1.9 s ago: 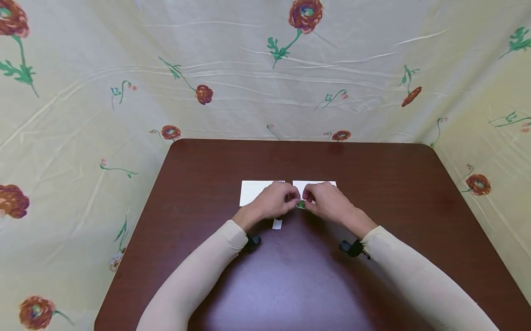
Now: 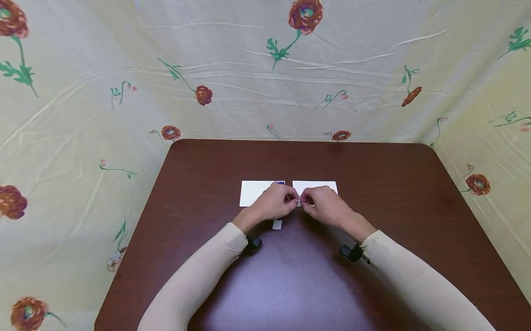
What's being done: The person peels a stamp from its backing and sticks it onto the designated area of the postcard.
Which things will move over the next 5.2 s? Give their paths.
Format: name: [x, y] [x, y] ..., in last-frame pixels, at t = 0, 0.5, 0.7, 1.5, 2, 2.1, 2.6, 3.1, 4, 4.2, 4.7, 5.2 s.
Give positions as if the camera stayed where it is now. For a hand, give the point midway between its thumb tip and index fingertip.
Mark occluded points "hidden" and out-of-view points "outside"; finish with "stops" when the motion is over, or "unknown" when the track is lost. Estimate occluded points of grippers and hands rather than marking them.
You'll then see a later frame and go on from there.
white stamp backing paper: [300, 204] [299, 204] [299, 203] [306, 197] [305, 206] [304, 212] [302, 227] stops
right hand: [294, 203] [293, 202] [294, 202] [302, 198] [301, 205] [300, 210] [299, 224] [300, 221] [293, 202] stops

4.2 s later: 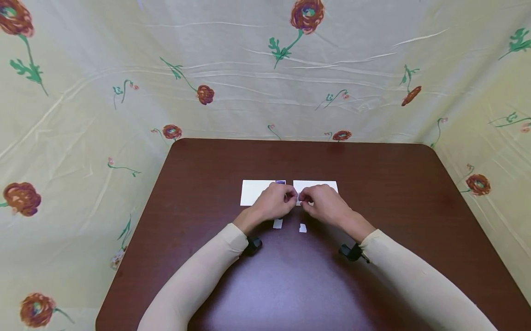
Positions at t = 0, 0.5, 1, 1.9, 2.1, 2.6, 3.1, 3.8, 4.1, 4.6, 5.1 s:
green postage stamp: [299, 197] [300, 199] [302, 200] [304, 197] [305, 197] [306, 194] [317, 182] [329, 181] [332, 183] stops
left hand: [287, 199] [288, 200] [289, 202] [291, 196] [291, 195] [293, 193] [303, 181] [316, 179] [319, 181] stops
right hand: [293, 201] [294, 202] [296, 203] [301, 198] [302, 196] [303, 192] [314, 182] [326, 180] [328, 182] stops

